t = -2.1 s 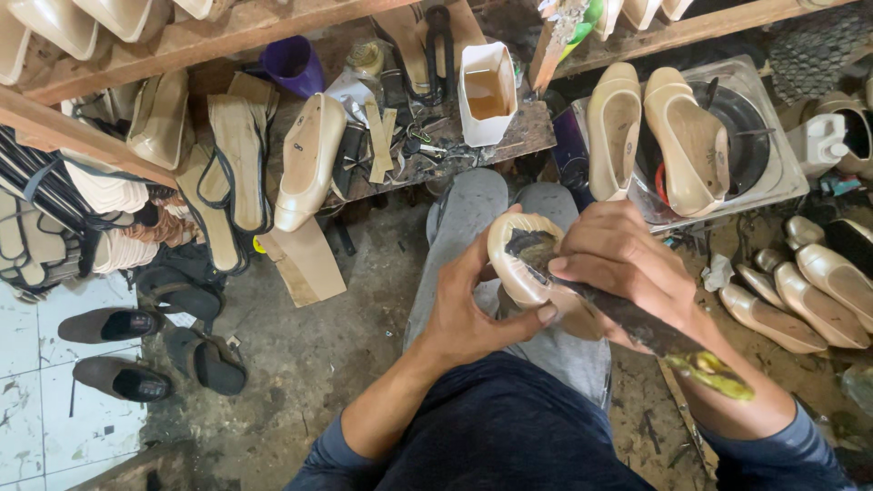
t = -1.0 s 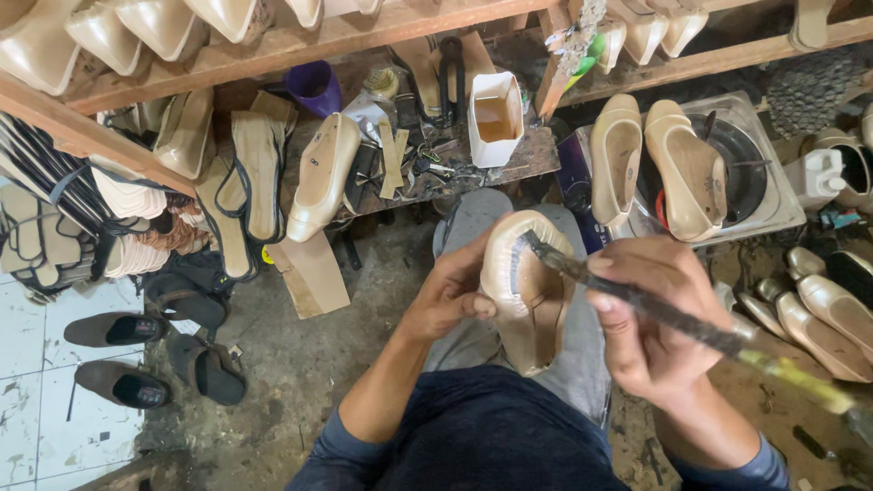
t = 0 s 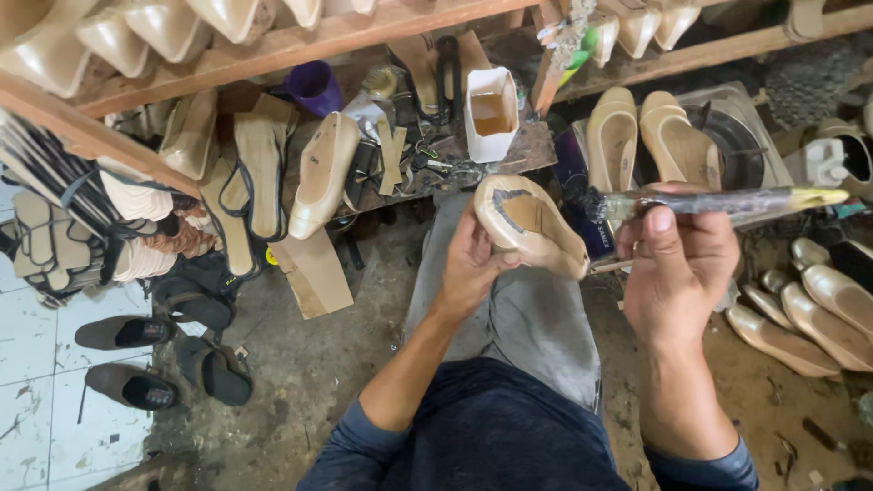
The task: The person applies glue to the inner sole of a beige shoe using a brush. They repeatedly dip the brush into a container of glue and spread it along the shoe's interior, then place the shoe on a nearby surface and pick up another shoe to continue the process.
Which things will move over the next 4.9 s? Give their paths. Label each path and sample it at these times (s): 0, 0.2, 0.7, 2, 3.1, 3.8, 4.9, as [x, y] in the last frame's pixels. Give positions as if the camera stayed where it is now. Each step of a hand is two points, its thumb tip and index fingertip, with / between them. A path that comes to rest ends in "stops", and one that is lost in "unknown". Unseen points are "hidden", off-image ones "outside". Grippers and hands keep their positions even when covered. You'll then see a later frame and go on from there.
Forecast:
beige shoe: [532, 226] [537, 236] [517, 261] [519, 257] [440, 262] [474, 255] [477, 273]
glue brush with yellow-tipped handle: [709, 203] [665, 226] [579, 247] [576, 287] [497, 93] [544, 212] [551, 244]
left hand: [524, 258]/[493, 185] [544, 276]/[513, 194] [522, 307]/[509, 233] [518, 306]/[502, 232] [419, 280]/[385, 223] [463, 278]/[431, 210] [465, 296]/[436, 221]
right hand: [661, 215]/[664, 196] [631, 237]/[629, 223] [555, 268]/[552, 255] [547, 274]/[552, 259] [499, 115]/[509, 101] [486, 205]/[491, 185] [494, 226]/[500, 206]

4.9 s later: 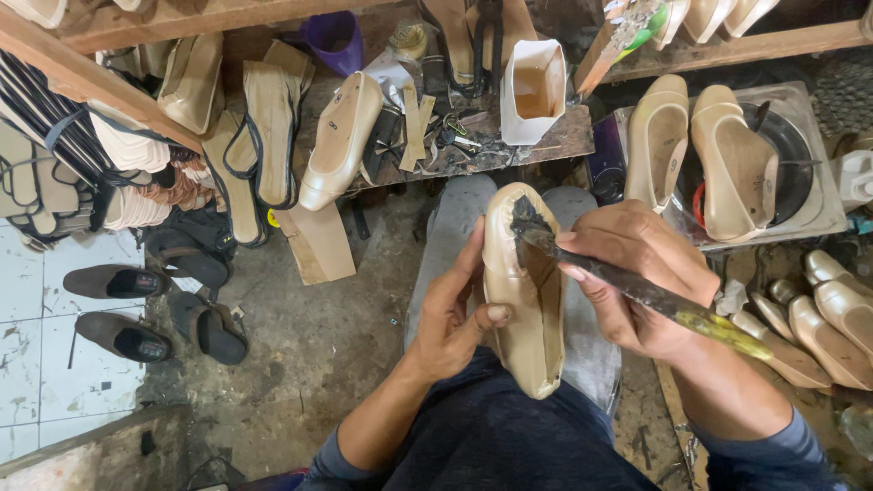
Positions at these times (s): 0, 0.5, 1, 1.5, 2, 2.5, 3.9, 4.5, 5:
beige shoe: [524, 291] [527, 292] [521, 301] [522, 309] [516, 312] [509, 316] [502, 319] [496, 323] [502, 316]
glue brush with yellow-tipped handle: [638, 288] [657, 277] [631, 303] [641, 283] [618, 321] [614, 324] [584, 362] [578, 378] [639, 200]
left hand: [508, 315]/[481, 225] [510, 310]/[489, 223] [501, 300]/[485, 218] [495, 295]/[489, 214] [486, 285]/[485, 210] [486, 270]/[485, 205] [477, 250]/[490, 199] [475, 244]/[493, 203] [491, 264]/[506, 206]
right hand: [566, 254]/[579, 234] [571, 243]/[588, 221] [578, 268]/[576, 237] [583, 249]/[583, 225] [560, 284]/[563, 250] [564, 298]/[561, 259] [551, 320]/[542, 291] [546, 334]/[532, 305] [574, 263]/[572, 241]

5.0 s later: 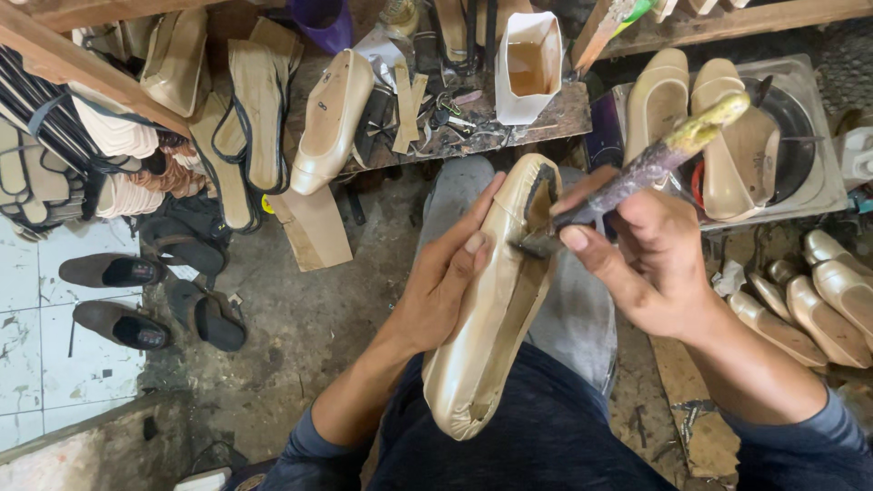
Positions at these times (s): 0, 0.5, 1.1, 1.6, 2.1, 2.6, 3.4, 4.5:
beige shoe: [492, 297] [500, 301] [499, 300] [507, 268] [514, 276] [497, 279] [415, 297] [483, 249]
glue brush with yellow-tipped handle: [633, 175] [648, 153] [627, 235] [674, 328] [667, 335] [664, 309] [533, 53] [605, 234]
left hand: [481, 244]/[496, 184] [488, 258]/[501, 192] [467, 255]/[486, 190] [468, 281]/[478, 216] [476, 294]/[491, 221] [445, 282]/[462, 204] [373, 291]/[419, 260] [452, 246]/[453, 189]
right hand: [566, 242]/[564, 219] [588, 211]/[585, 190] [573, 206]/[582, 189] [603, 261]/[628, 238] [586, 272]/[605, 242] [595, 293]/[597, 266] [530, 75]/[538, 55] [540, 232]/[568, 216]

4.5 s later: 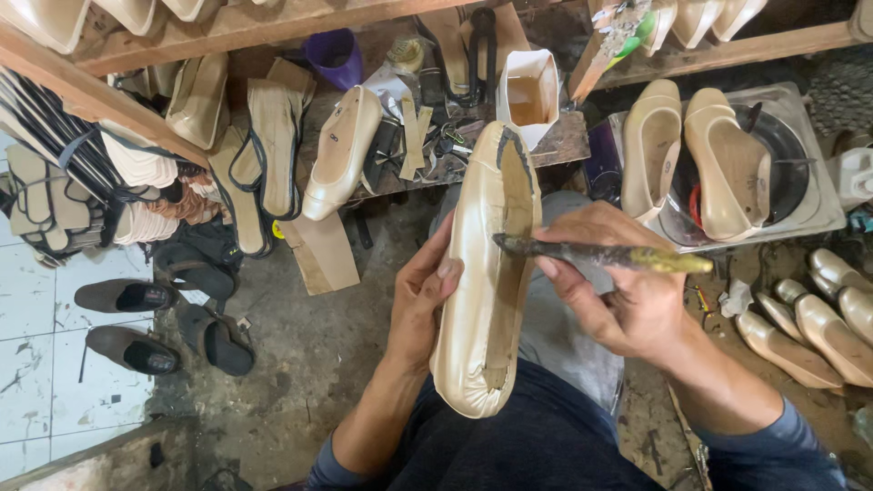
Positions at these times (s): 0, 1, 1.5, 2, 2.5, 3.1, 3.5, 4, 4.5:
beige shoe: [487, 270] [490, 277] [487, 272] [487, 266] [480, 255] [480, 247] [481, 250] [470, 253] [472, 247]
glue brush with yellow-tipped handle: [600, 254] [614, 291] [612, 285] [608, 304] [603, 343] [587, 408] [577, 269] [518, 303] [670, 173]
left hand: [458, 267]/[458, 214] [460, 279]/[457, 221] [456, 276]/[452, 217] [454, 272]/[449, 214] [445, 263]/[439, 207] [446, 249]/[441, 202] [450, 255]/[447, 204] [427, 253]/[454, 202] [428, 246]/[451, 195]
right hand: [541, 252]/[566, 237] [554, 278]/[550, 259] [553, 274]/[553, 251] [548, 290]/[546, 271] [545, 316]/[536, 305] [523, 353]/[528, 331] [526, 317]/[516, 301] [496, 256]/[498, 248] [597, 194]/[600, 178]

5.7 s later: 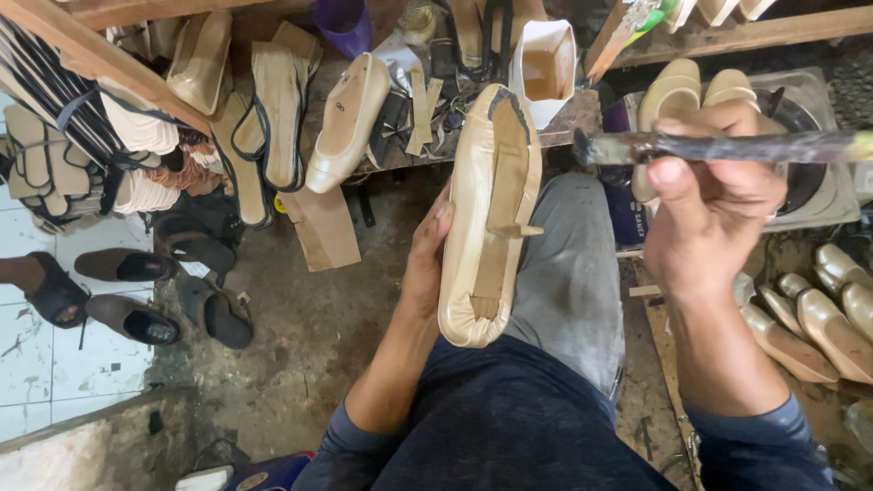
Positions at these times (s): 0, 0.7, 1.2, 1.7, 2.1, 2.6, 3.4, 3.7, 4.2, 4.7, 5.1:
beige shoe: [488, 215] [490, 208] [487, 215] [493, 239] [523, 263] [508, 214] [442, 217] [446, 209] [469, 169] [517, 149] [518, 149]
glue brush with yellow-tipped handle: [723, 147] [611, 262] [620, 264] [657, 171] [625, 130] [658, 101] [544, 59] [534, 59] [646, 46] [643, 215] [657, 131]
left hand: [445, 211]/[472, 166] [450, 208]/[466, 162] [451, 214]/[461, 171] [454, 234]/[480, 182] [458, 236]/[512, 202] [446, 258]/[420, 202] [411, 255]/[391, 220] [430, 251]/[401, 214] [453, 217]/[435, 183] [502, 212]/[489, 180] [509, 216]/[499, 186]
right hand: [690, 152]/[727, 105] [565, 330]/[639, 238] [598, 328]/[613, 233] [606, 178]/[604, 159] [712, 137]/[591, 105] [724, 120]/[628, 83] [537, 74]/[548, 61] [534, 80]/[546, 62] [607, 78]/[603, 68] [565, 214]/[594, 191] [585, 166]/[589, 151]

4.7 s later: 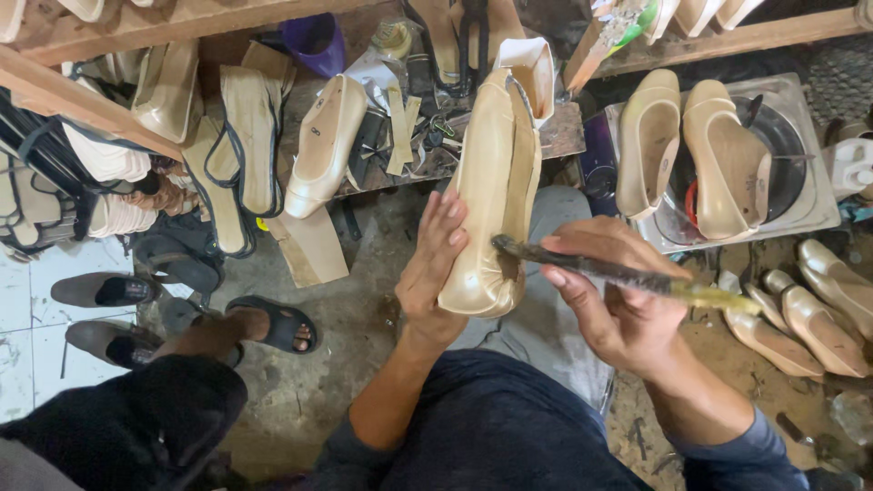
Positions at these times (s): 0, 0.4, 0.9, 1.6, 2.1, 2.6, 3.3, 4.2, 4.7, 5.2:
beige shoe: [492, 195] [494, 195] [485, 203] [490, 215] [504, 233] [518, 259] [512, 278] [502, 287] [482, 285] [423, 282]
glue brush with yellow-tipped handle: [622, 274] [634, 181] [637, 232] [633, 282] [639, 306] [641, 359] [643, 367] [622, 369] [577, 64] [528, 61]
left hand: [481, 257]/[465, 230] [489, 261]/[476, 236] [486, 263]/[468, 237] [489, 270]/[467, 239] [498, 280]/[478, 236] [505, 297]/[491, 241] [509, 325]/[497, 238] [502, 326]/[498, 254] [398, 261]/[431, 227] [364, 254]/[419, 229]
right hand: [544, 270]/[572, 249] [563, 215]/[566, 199] [552, 261]/[554, 240] [538, 298]/[546, 269] [547, 306]/[554, 281] [546, 325]/[544, 309] [541, 319]/[557, 296] [526, 319]/[535, 294] [549, 92]/[554, 80] [519, 93]/[536, 83]

